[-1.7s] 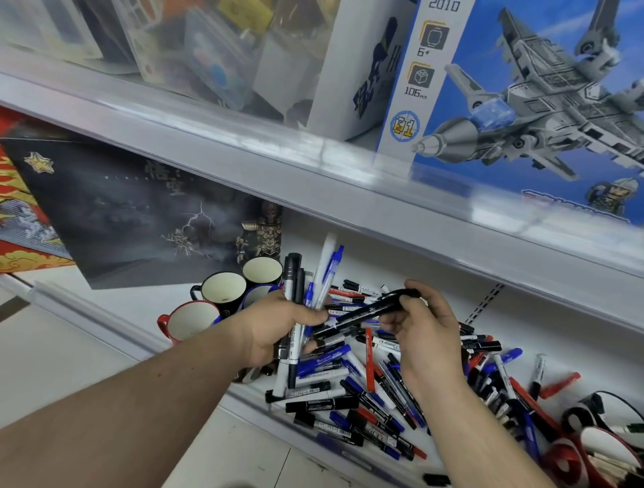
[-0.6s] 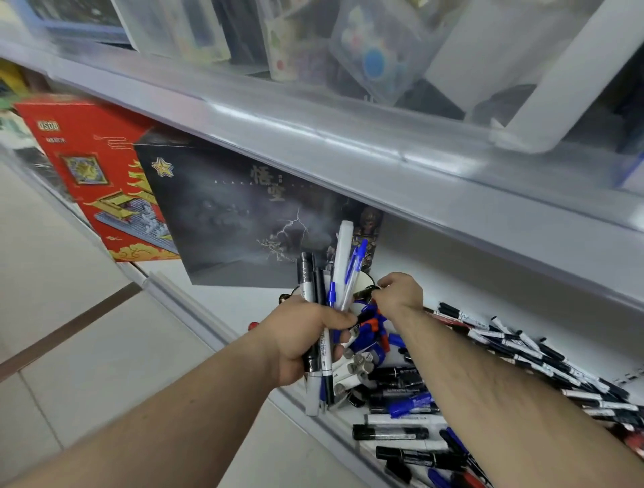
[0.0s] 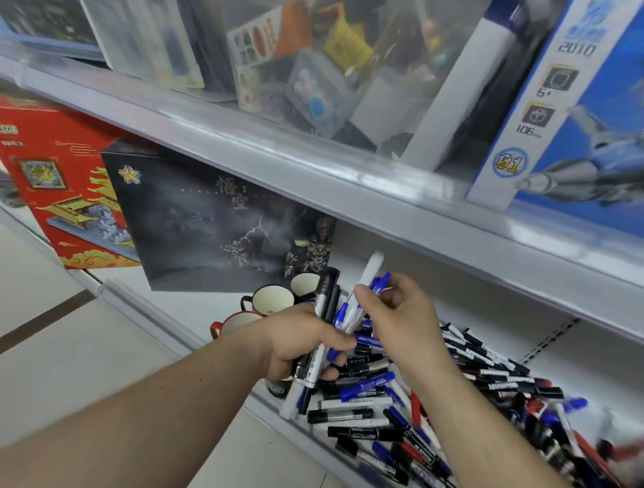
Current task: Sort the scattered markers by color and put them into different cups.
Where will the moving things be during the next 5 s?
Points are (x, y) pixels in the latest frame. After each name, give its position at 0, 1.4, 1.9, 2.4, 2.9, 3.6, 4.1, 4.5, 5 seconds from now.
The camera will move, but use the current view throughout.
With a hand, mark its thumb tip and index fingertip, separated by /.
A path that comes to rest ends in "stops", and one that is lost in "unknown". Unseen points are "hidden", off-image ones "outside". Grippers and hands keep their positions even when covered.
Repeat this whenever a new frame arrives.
first pair of blue ballpoint pens: (357, 312) (436, 382) (439, 387) (419, 389) (341, 341) (258, 316) hidden hidden hidden
long white marker: (359, 295) (410, 326) (416, 327) (414, 333) (256, 285) (240, 284) (306, 305) (396, 354) (435, 352)
white marker with gray cap: (297, 390) (360, 396) (358, 405) (346, 406) (217, 375) (210, 374) (248, 389) (304, 405) (326, 362)
thick silver and black marker: (322, 300) (374, 327) (377, 329) (375, 329) (227, 291) (213, 294) (274, 294) (354, 328) (337, 303)
thin black marker with white label: (316, 360) (368, 389) (365, 399) (360, 395) (233, 342) (224, 342) (268, 360) (325, 392) (321, 377)
left hand: (353, 347)/(355, 340) (412, 369)/(420, 369) (407, 383)/(422, 372) (399, 393)/(410, 373) (262, 328)/(260, 322) (247, 326)/(245, 318) (302, 356)/(302, 342) (363, 395)/(376, 374) (354, 363)/(374, 337)
right hand: (357, 283)/(367, 282) (432, 327)/(428, 336) (428, 337)/(425, 339) (423, 344)/(421, 344) (367, 322)/(366, 323) (263, 317)/(258, 322) (335, 302)/(330, 292) (405, 334)/(418, 310) (490, 339)/(480, 334)

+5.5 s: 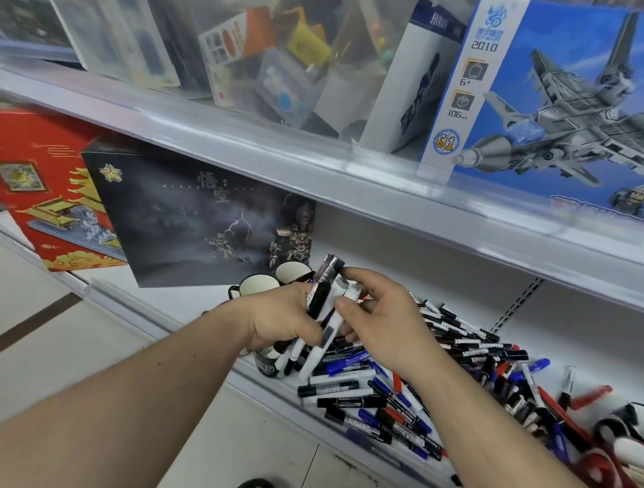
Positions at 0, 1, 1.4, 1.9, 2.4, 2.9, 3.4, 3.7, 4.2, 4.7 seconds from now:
long white marker: (327, 335) (322, 311) (272, 338) (271, 340) (276, 335) (280, 330) (284, 326) (284, 326) (284, 326) hidden
white marker with gray cap: (317, 320) (319, 323) (274, 346) (272, 349) (276, 346) (280, 344) (284, 341) (284, 341) (284, 341) hidden
thick silver and black marker: (323, 282) (241, 262) (236, 270) (235, 276) (283, 285) (314, 297) (313, 274) (282, 279) (274, 292) hidden
thin black marker with white label: (282, 328) (242, 297) (228, 304) (225, 305) (260, 316) (241, 297) (226, 282) (219, 283) (230, 283) (310, 289)
left hand: (312, 346)/(330, 331) (265, 275)/(274, 271) (253, 289)/(263, 283) (250, 294)/(261, 288) (296, 312)/(307, 308) (319, 316)/(312, 316) (224, 271)/(239, 262) (226, 271)/(229, 259) (233, 282)/(244, 266) (313, 314)/(314, 292)
right hand: (333, 297)/(333, 272) (354, 308)/(356, 296) (281, 314)/(281, 314) (278, 327)/(276, 314) (311, 298)/(304, 288) (315, 280)/(315, 279) (334, 271)/(342, 260) (288, 275)/(288, 265) (272, 291)/(275, 284) (320, 271)/(320, 276)

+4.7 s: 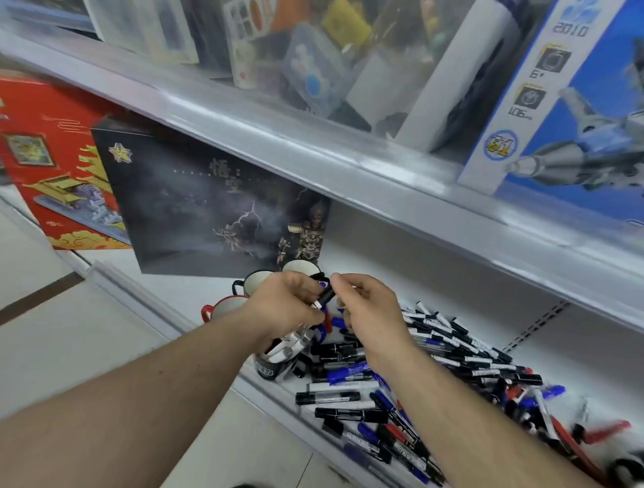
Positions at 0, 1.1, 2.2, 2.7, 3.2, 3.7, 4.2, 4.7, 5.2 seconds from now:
thin black marker with white label: (321, 300) outside hidden outside outside outside outside hidden hidden
bunch of black markers: hidden (522, 437) (522, 437) (495, 424) (488, 422) (498, 440) (494, 369) (515, 370) (510, 379)
second pair of blue ballpoint pens: hidden (499, 460) (499, 460) (485, 456) (494, 465) (509, 467) (499, 431) (540, 436) (557, 454)
black pen with pale end label: hidden hidden hidden hidden hidden hidden hidden (547, 334) (542, 349)
left hand: (320, 322)/(323, 299) outside (533, 417)/(534, 394) (462, 393)/(463, 370) (469, 397)/(472, 377) (479, 403)/(483, 384) (531, 355)/(496, 369) (557, 331)/(553, 365) (560, 369)/(572, 393)
right hand: (332, 277)/(330, 282) outside (542, 443)/(553, 432) (474, 394)/(537, 431) (473, 422)/(520, 424) (505, 421)/(513, 442) (476, 355)/(473, 360) (526, 326)/(494, 345) (586, 328)/(537, 337)

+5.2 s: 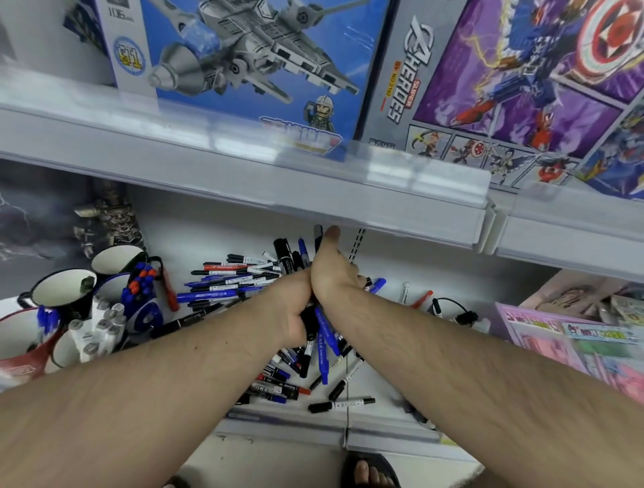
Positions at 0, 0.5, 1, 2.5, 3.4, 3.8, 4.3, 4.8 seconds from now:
bunch of black markers: (298, 290) (242, 263) (195, 247) (94, 260) outside outside outside (86, 293)
second pair of blue ballpoint pens: (324, 334) (280, 316) (262, 290) (234, 292) (53, 324) (51, 322) stops
black pen with pale end label: (318, 257) (276, 252) (233, 237) (150, 242) outside outside (123, 279) (239, 274)
clear gray pen: hidden hidden hidden (169, 311) outside outside (80, 328) (163, 322)
blue pen with silver tip: (305, 264) (258, 247) (211, 235) (127, 238) outside outside (86, 288) (165, 284)
left hand: (328, 268)/(341, 283) (287, 242)/(296, 257) (246, 225)/(247, 241) (166, 252)/(164, 260) outside outside (107, 299)/(119, 291) (181, 293)/(195, 301)
right hand: (337, 229)/(323, 249) (299, 232)/(277, 259) (266, 278)/(259, 307) (265, 294)/(259, 287) (47, 305)/(30, 305) (64, 283)/(46, 279) (105, 284)/(103, 300) (239, 271)/(221, 281)

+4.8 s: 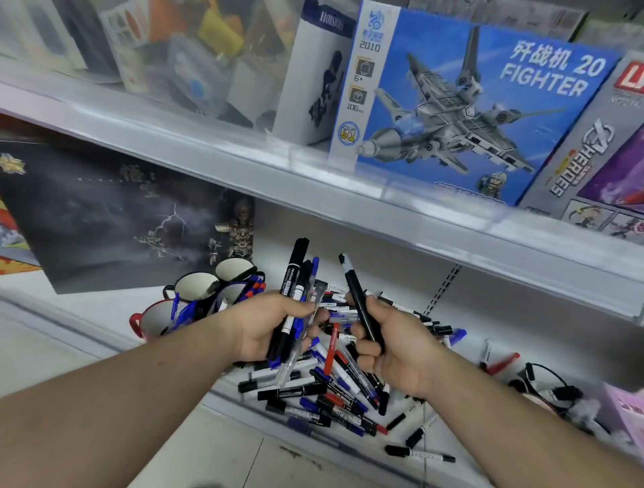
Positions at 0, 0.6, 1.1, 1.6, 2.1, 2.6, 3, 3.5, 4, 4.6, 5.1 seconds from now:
bunch of black markers: (290, 300) (247, 309) (177, 274) (170, 275) (229, 280) (281, 281) (300, 292) (422, 327) (498, 354) (513, 384) (506, 384)
black pen with pale end label: (360, 302) (346, 307) (258, 263) (240, 274) (242, 274) (244, 275) (244, 275) (244, 275) hidden hidden hidden
clear gray pen: (301, 332) (260, 339) (192, 302) (188, 301) (243, 305) (305, 305) (362, 302) (513, 340) outside (633, 418) (590, 414)
blue pen with silver tip: (306, 300) (264, 301) (194, 268) (186, 268) (246, 276) (299, 273) (322, 287) (450, 330) (524, 367) (539, 399) (532, 399)
left hand: (316, 310)/(329, 319) (271, 322)/(284, 325) (201, 286)/(213, 288) (195, 282)/(207, 283) (252, 292)/(258, 293) (310, 289)/(317, 291) (327, 303)/(333, 304) (452, 353)/(458, 356) (531, 375)/(533, 384) (542, 407)/(544, 414) (537, 408)/(537, 415)
right hand: (364, 300)/(345, 305) (367, 309)/(362, 300) (291, 255)/(285, 244) (258, 272)/(250, 258) (286, 275)/(280, 267) (289, 335)/(288, 329) (383, 338)/(371, 332) (576, 349)/(582, 339) outside outside (605, 427)/(595, 416)

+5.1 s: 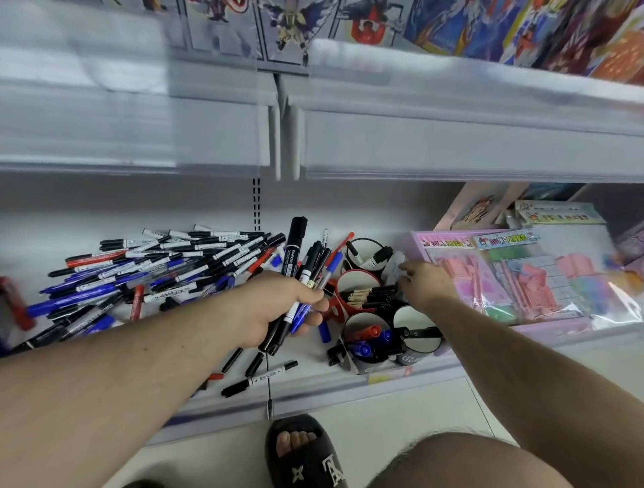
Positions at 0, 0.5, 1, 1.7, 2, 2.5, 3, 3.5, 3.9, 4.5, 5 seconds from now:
bunch of black markers: (290, 287) (307, 283) (287, 278) (257, 282) (257, 285) (261, 279) (270, 281) (273, 283) (256, 277) (261, 280) (275, 290)
blue pen with silver tip: (317, 290) (336, 285) (366, 243) (389, 240) (448, 236) (413, 252) (379, 249) (333, 256) (419, 235) (377, 251) (338, 261)
black and cream pen: hidden (334, 268) (311, 265) (309, 285) (371, 251) (334, 272) (291, 240) (290, 227) (380, 269) (357, 267) hidden
left hand: (321, 298)/(324, 304) (341, 293)/(345, 295) (321, 282)/(335, 280) (285, 305)/(314, 295) (284, 303)/(304, 294) (296, 274)/(301, 288) (308, 273)/(311, 267) (313, 279)/(316, 277) (279, 296)/(303, 277) (281, 293)/(307, 278) (299, 305)/(321, 303)
right hand: (404, 274)/(400, 267) (352, 228)/(346, 250) (357, 226)/(355, 235) (356, 225)/(354, 228) (426, 219)/(428, 224) (391, 250)/(381, 247) (339, 238)/(345, 238) (329, 262)/(330, 276) (415, 243)/(413, 258) (356, 251)/(357, 263) (284, 258)/(296, 265)

